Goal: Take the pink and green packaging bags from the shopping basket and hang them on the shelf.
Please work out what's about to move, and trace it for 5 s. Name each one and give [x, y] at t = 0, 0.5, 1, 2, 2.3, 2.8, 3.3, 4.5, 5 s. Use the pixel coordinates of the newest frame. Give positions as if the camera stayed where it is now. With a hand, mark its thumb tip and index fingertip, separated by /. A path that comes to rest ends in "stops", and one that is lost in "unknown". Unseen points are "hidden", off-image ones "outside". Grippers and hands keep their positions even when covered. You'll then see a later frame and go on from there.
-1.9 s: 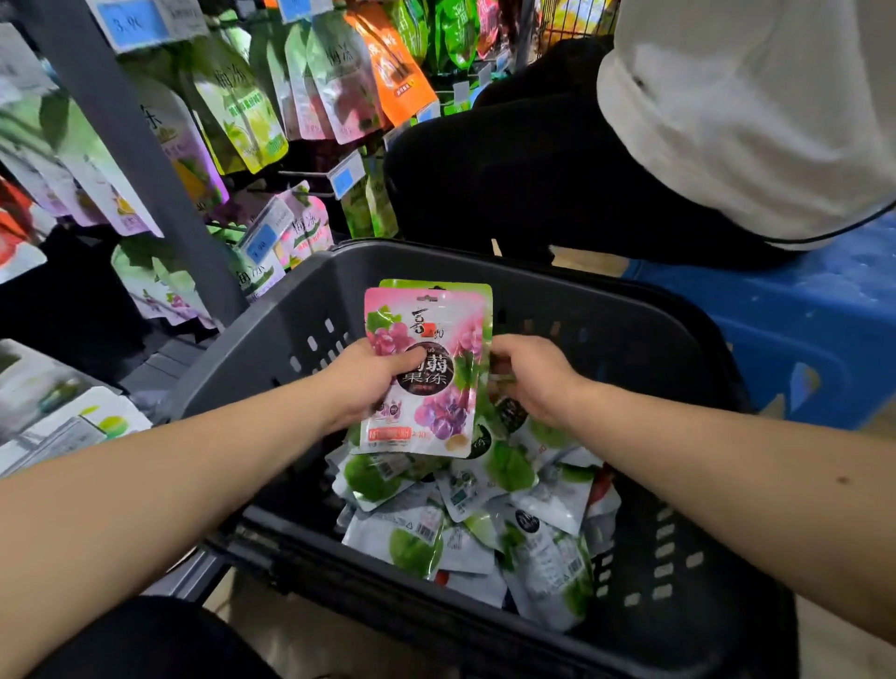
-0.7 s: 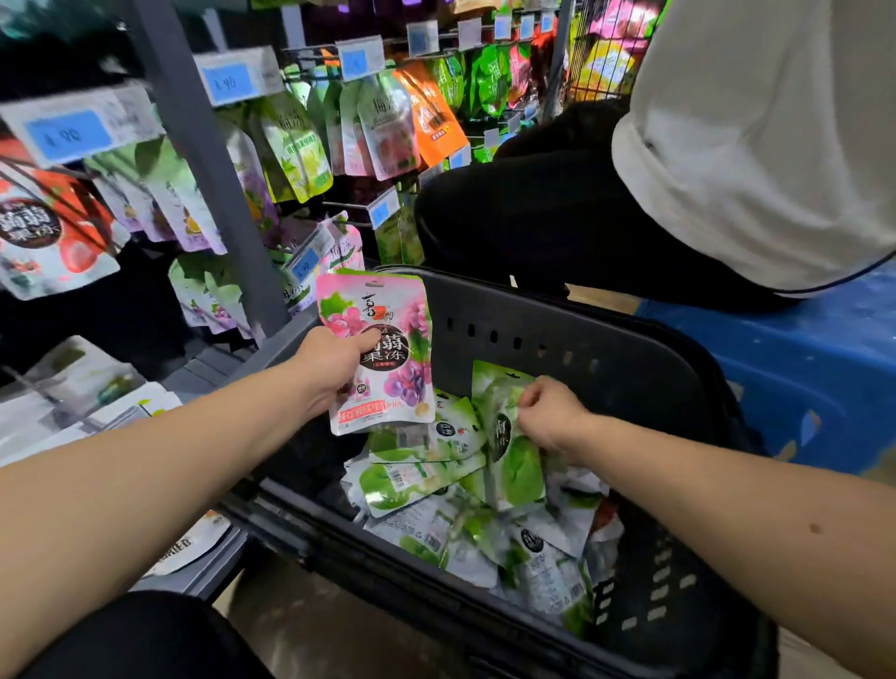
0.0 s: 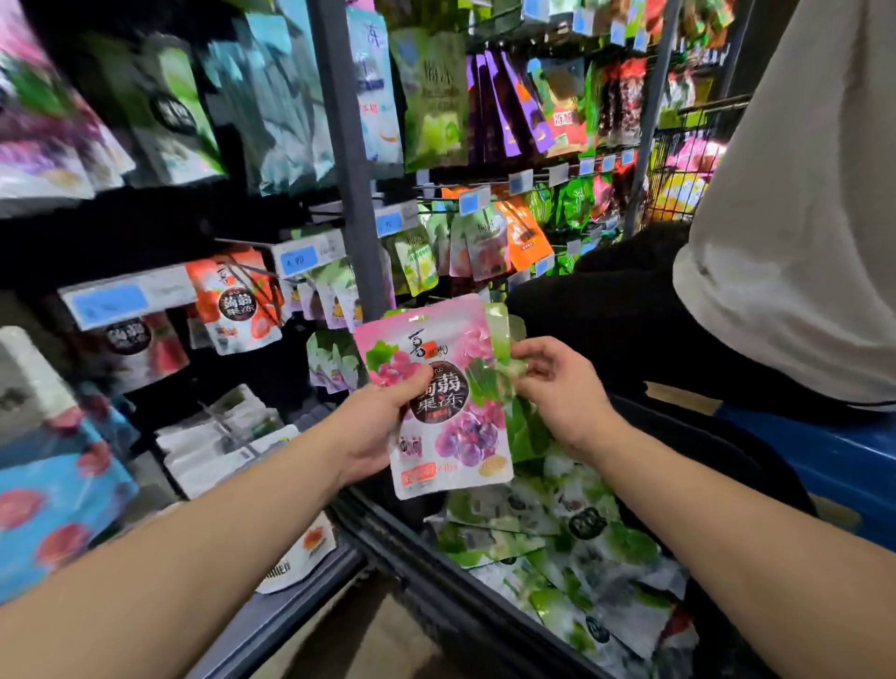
pink grape jelly pouch: [438, 396] [313, 409] [130, 415] [22, 112] outside outside outside outside outside
green plum jelly pouch: [498, 343] [372, 324] [176, 344] outside outside outside outside outside [135, 130]
green plum jelly pouch: [526, 406] hidden hidden outside outside outside outside outside outside
left hand: [435, 376]/[445, 376] [300, 373]/[311, 380] [101, 375]/[133, 392] outside outside outside outside outside [26, 63]/[21, 130]
right hand: [514, 386]/[510, 358] [334, 358]/[360, 366] [188, 400]/[207, 376] [79, 99]/[91, 92] [27, 40]/[68, 36] [28, 47]/[49, 40] [37, 100]/[100, 57] outside [172, 132]/[230, 86]

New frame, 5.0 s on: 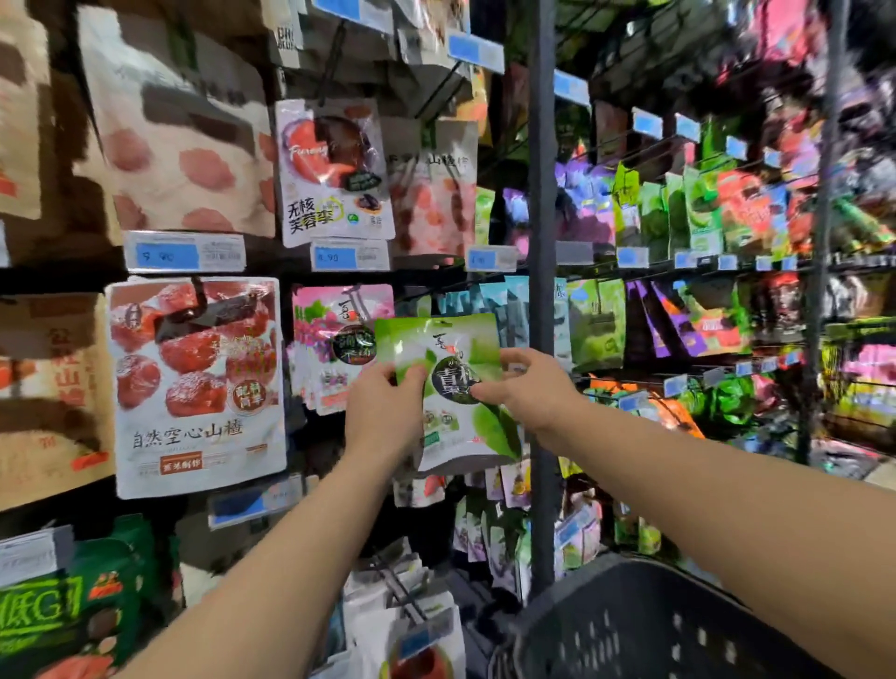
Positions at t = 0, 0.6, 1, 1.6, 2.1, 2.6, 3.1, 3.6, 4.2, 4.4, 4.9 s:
green plum jelly pouch: [452, 389] [476, 327] [482, 324] [478, 321] [476, 320] [473, 329] [458, 332] [445, 332] [419, 329] stops
green plum jelly pouch: [385, 347] [423, 314] [432, 310] [426, 301] [430, 296] [430, 322] [418, 334] [411, 338] [448, 359] [465, 350] [478, 332]
left hand: [421, 363]/[413, 397] [450, 337]/[437, 326] [464, 335]/[442, 316] [456, 331]/[438, 307] [453, 328]/[437, 301] [458, 355]/[438, 333] [434, 364]/[423, 342] [415, 371]/[411, 340] [441, 398]/[446, 365] [461, 377]/[461, 347] [464, 342]/[465, 306]
right hand: [469, 390]/[494, 356] [497, 331]/[503, 317] [507, 331]/[512, 316] [495, 326]/[501, 315] [495, 328]/[499, 318] [477, 356]/[496, 323] [456, 358]/[478, 339] [441, 361]/[467, 332] [473, 385]/[470, 388] [483, 390]/[487, 386] [480, 330]/[494, 324]

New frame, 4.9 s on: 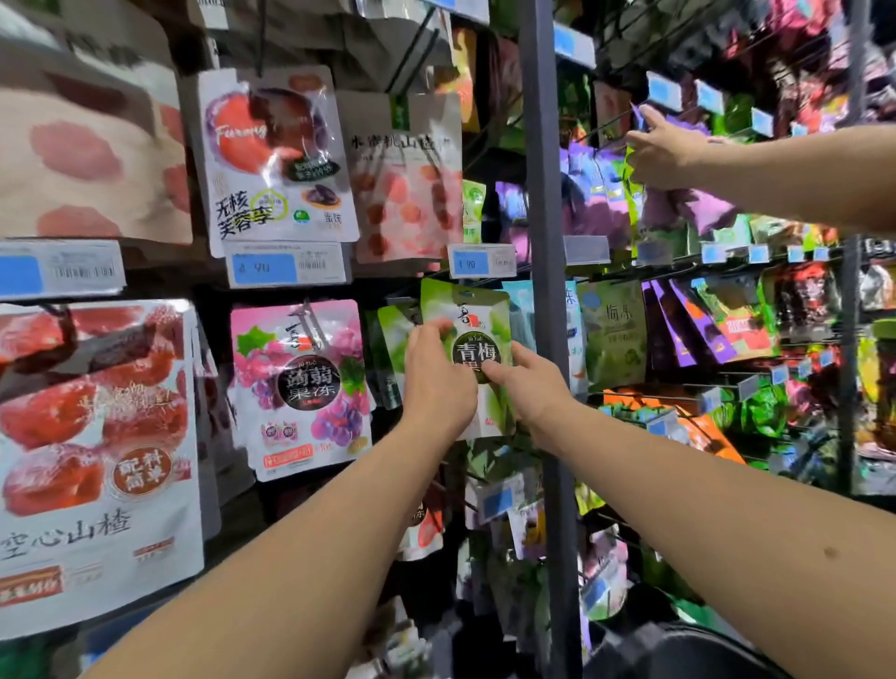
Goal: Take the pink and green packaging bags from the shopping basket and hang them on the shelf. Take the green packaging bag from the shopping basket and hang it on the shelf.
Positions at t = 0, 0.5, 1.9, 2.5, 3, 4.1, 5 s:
green plum jelly pouch: [472, 356] [475, 345] [478, 348] [457, 354] [426, 352] [414, 367] hidden
left hand: [454, 371]/[452, 323] [464, 353]/[453, 308] [470, 344]/[445, 304] [451, 406]/[428, 341] [431, 400]/[402, 345] [521, 499]/[514, 487] outside
right hand: [474, 354]/[491, 343] [495, 347]/[503, 333] [503, 341]/[512, 320] [464, 401]/[493, 345] [446, 394]/[455, 345] [542, 508]/[537, 476] outside

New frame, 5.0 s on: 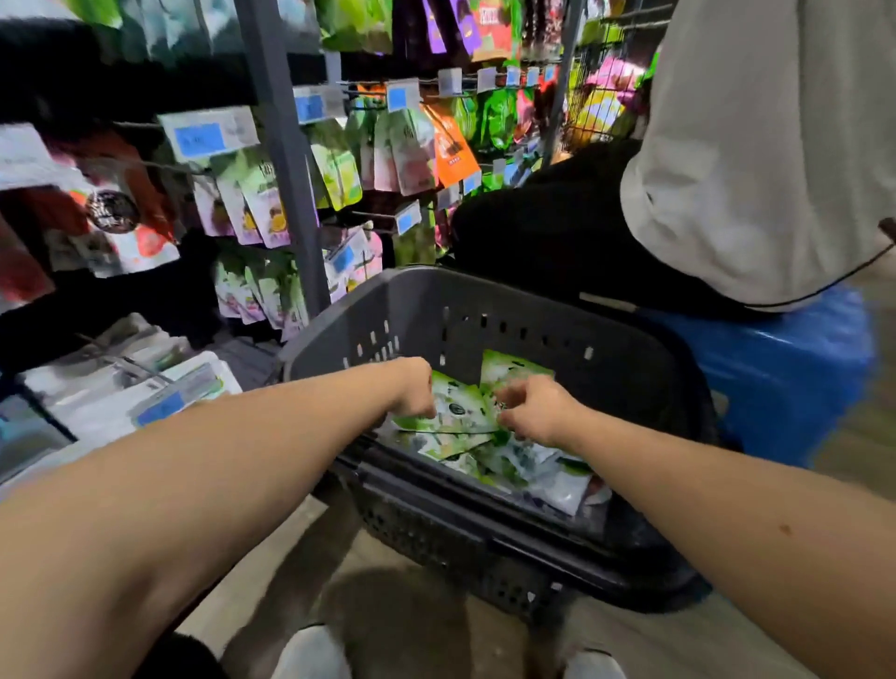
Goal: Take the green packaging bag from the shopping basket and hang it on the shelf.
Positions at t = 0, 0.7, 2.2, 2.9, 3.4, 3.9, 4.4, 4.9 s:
green plum jelly pouch: hidden hidden hidden [510, 425] [497, 436] [511, 401] [491, 362] [472, 340]
green plum jelly pouch: hidden hidden [482, 366] [463, 386] [443, 389] [435, 387] [443, 337] [422, 320]
green plum jelly pouch: [451, 406] [452, 404] [451, 391] [449, 358] [431, 357] [425, 355] [426, 314] [409, 294]
left hand: [435, 405]/[415, 402] [441, 436]/[436, 410] [473, 394]/[471, 362] [450, 376]/[435, 391] [429, 380]/[421, 390] [420, 378]/[415, 386] [439, 340]/[426, 350] [437, 288]/[432, 324]
right hand: [498, 416]/[501, 401] [481, 441]/[483, 438] [506, 358]/[500, 352] [520, 425]/[542, 409] [508, 446]/[535, 434] [516, 417]/[523, 413] [480, 358]/[478, 375] [468, 339]/[459, 346]

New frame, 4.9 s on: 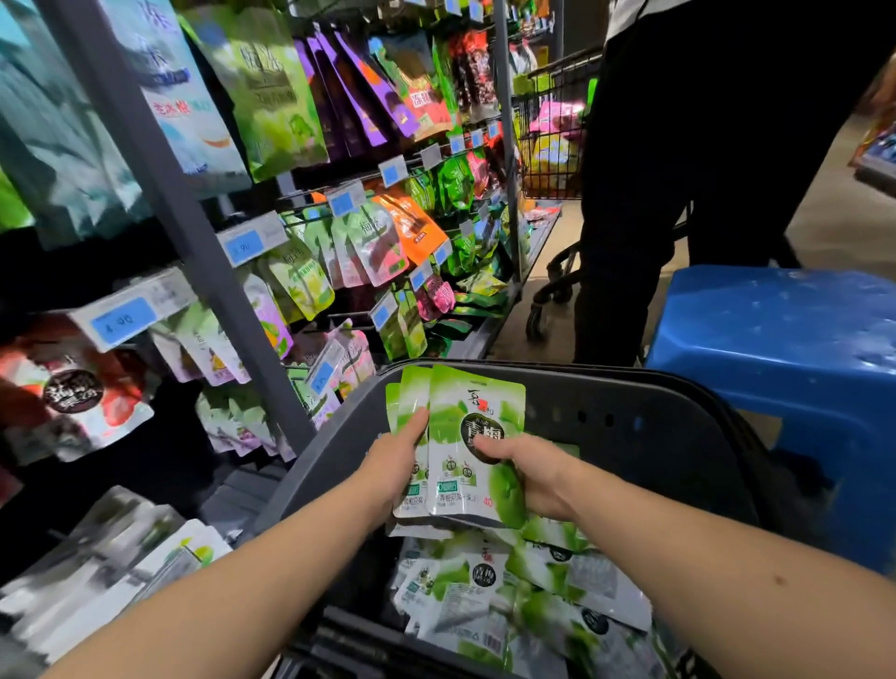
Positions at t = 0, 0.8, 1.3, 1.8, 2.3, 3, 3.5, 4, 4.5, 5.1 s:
green plum jelly pouch: [476, 445] [383, 439] [95, 385] outside outside outside outside outside outside outside
green plum jelly pouch: [416, 434] [279, 468] outside outside outside outside outside outside outside outside
green plum jelly pouch: [395, 409] [265, 416] outside outside outside outside outside outside outside outside
left hand: [423, 399]/[429, 431] [310, 420]/[319, 414] outside/[79, 350] outside outside outside outside outside outside outside
right hand: [470, 447]/[463, 454] [380, 432]/[382, 431] [154, 361]/[167, 381] outside/[92, 244] outside outside outside outside outside outside

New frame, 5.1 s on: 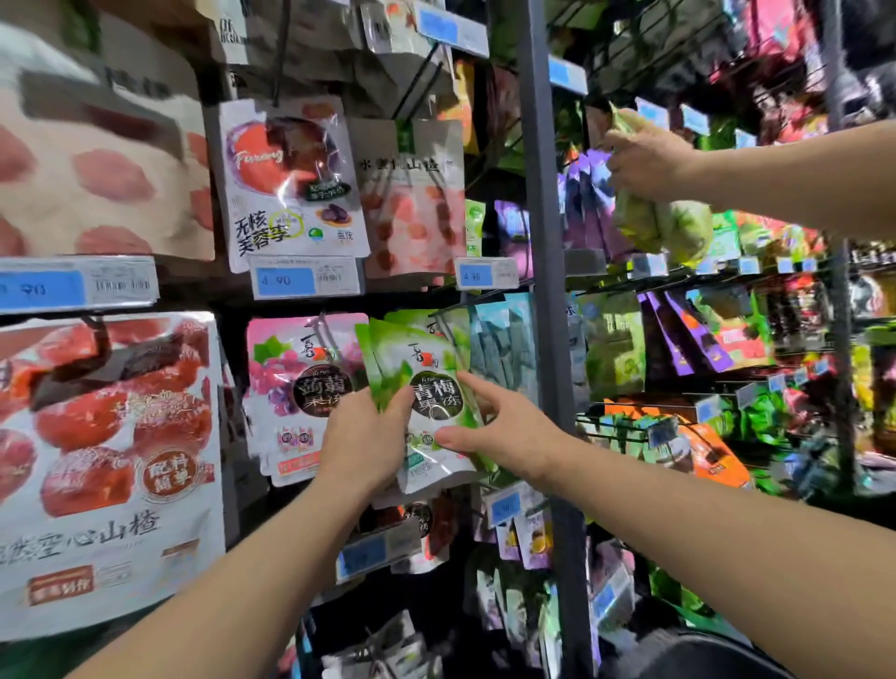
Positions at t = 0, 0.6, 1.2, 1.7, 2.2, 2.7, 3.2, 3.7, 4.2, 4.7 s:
green plum jelly pouch: [428, 403] [479, 356] [476, 365] [440, 367] [437, 365] [401, 344] [401, 344] [401, 344] [401, 344] hidden
green plum jelly pouch: [368, 358] [381, 422] [382, 415] [368, 408] [381, 419] [470, 387] [479, 361] [473, 368] [452, 366] [435, 365]
left hand: [408, 380]/[404, 424] [363, 378]/[362, 427] [362, 371]/[358, 423] [348, 365]/[347, 413] [364, 378]/[366, 426] [452, 351]/[456, 387] [453, 363]/[441, 312] [466, 404]/[438, 338] [452, 411]/[420, 348] [442, 407]/[408, 349]
right hand: [433, 432]/[455, 365] [486, 382]/[513, 325] [486, 395]/[510, 339] [440, 399]/[462, 371] [453, 380]/[472, 357] [482, 393]/[504, 333] [491, 364]/[514, 311] [478, 404]/[504, 334] [465, 412]/[468, 359] [453, 408]/[454, 354]

